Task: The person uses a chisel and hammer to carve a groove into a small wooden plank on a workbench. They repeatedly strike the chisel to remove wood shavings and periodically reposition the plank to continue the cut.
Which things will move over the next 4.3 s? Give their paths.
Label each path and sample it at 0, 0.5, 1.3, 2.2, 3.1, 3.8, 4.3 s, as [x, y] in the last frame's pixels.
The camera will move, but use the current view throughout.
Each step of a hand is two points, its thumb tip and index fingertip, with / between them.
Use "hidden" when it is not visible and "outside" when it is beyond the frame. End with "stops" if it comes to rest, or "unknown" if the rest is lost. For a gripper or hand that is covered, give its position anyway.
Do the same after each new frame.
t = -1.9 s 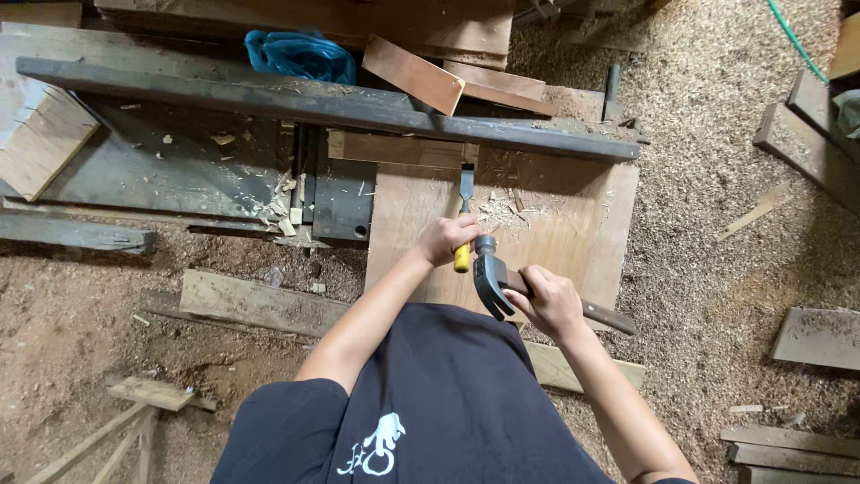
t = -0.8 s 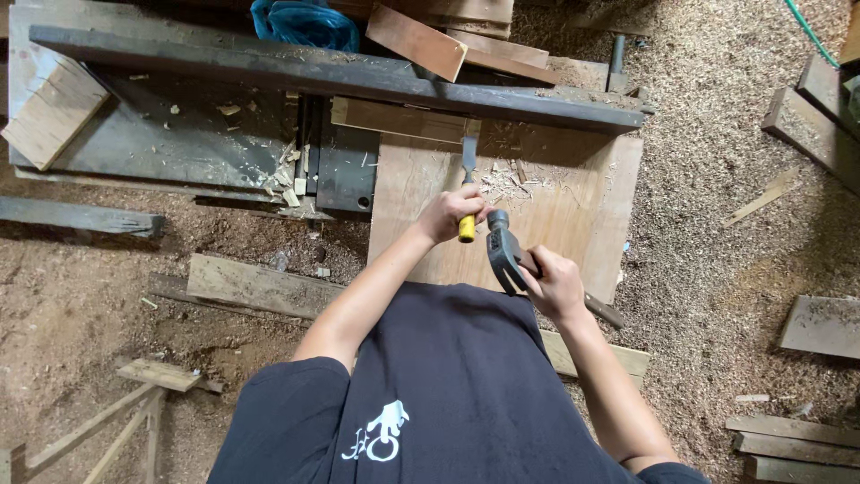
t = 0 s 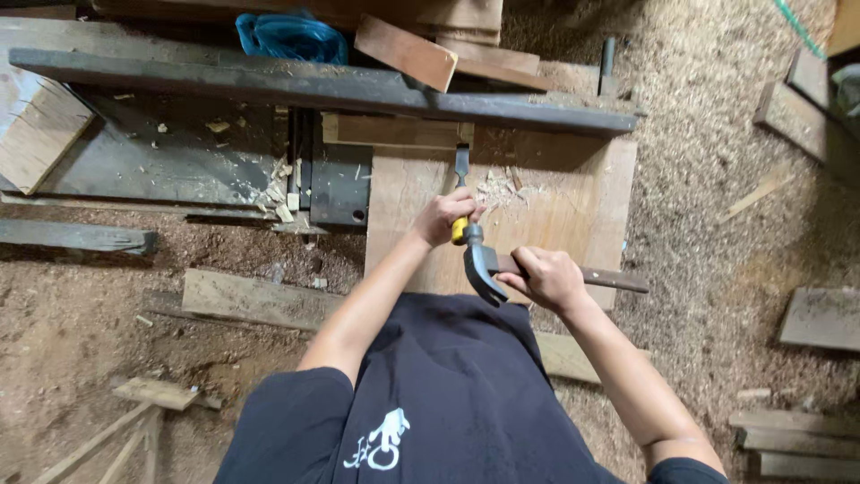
claw hammer with wooden handle: [517, 268] [527, 284] [524, 286] [528, 277] [524, 271] [520, 284] [519, 278]
left hand: [483, 214]/[469, 218] [481, 210]/[472, 215] [481, 212]/[473, 216] [467, 220]/[466, 223] [476, 234]/[476, 230] [487, 209]/[473, 212] [488, 215]/[480, 216]
right hand: [498, 279]/[520, 265] [501, 293]/[529, 276] [496, 305]/[522, 282] [510, 287]/[537, 274] [508, 280]/[531, 267] [500, 302]/[524, 279] [500, 294]/[524, 272]

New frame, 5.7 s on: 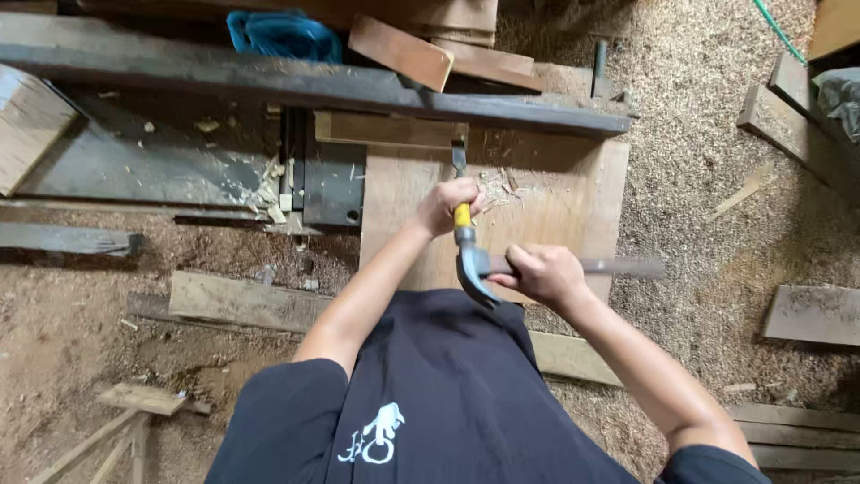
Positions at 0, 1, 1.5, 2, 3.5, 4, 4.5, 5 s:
yellow-handled chisel: [460, 186] [460, 181] [457, 185] [456, 190] [455, 202] [444, 190] [419, 184] [428, 200]
claw hammer with wooden handle: [515, 265] [514, 261] [511, 270] [509, 275] [525, 271] [528, 248] [527, 243] [519, 240]
left hand: [482, 207]/[468, 212] [482, 204]/[468, 207] [482, 206]/[466, 207] [480, 203]/[464, 203] [471, 230]/[463, 225] [464, 183]/[452, 197] [435, 169]/[429, 185] [447, 194]/[442, 206]
right hand: [494, 284]/[523, 271] [492, 280]/[523, 269] [497, 270]/[518, 266] [495, 275]/[520, 271] [509, 277]/[530, 270] [511, 241]/[520, 257] [510, 240]/[521, 255] [506, 236]/[510, 245]

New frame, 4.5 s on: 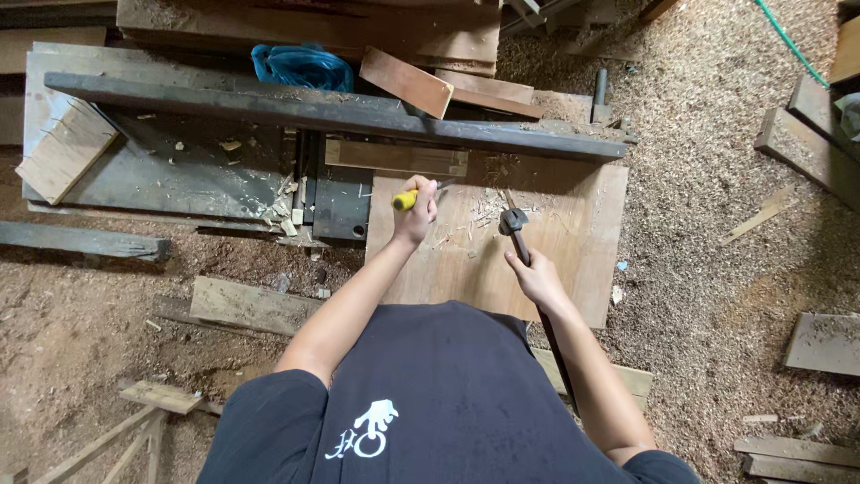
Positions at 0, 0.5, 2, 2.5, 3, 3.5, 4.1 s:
yellow-handled chisel: [418, 196] [425, 211] [458, 215] stops
claw hammer with wooden handle: [525, 257] [519, 254] [522, 252] [523, 259] [514, 269] [503, 279] [506, 283]
left hand: [433, 182]/[427, 197] [443, 206]/[438, 217] [482, 238]/[469, 241] [468, 247]/[462, 245] [471, 241]/[460, 241] [470, 224]/[468, 222] [473, 233]/[468, 233]
right hand: [508, 253]/[519, 268] [505, 249]/[509, 258] [503, 243]/[515, 263] [515, 252]/[511, 272] [507, 265]/[510, 267] [489, 292]/[516, 279] [487, 294]/[517, 284]

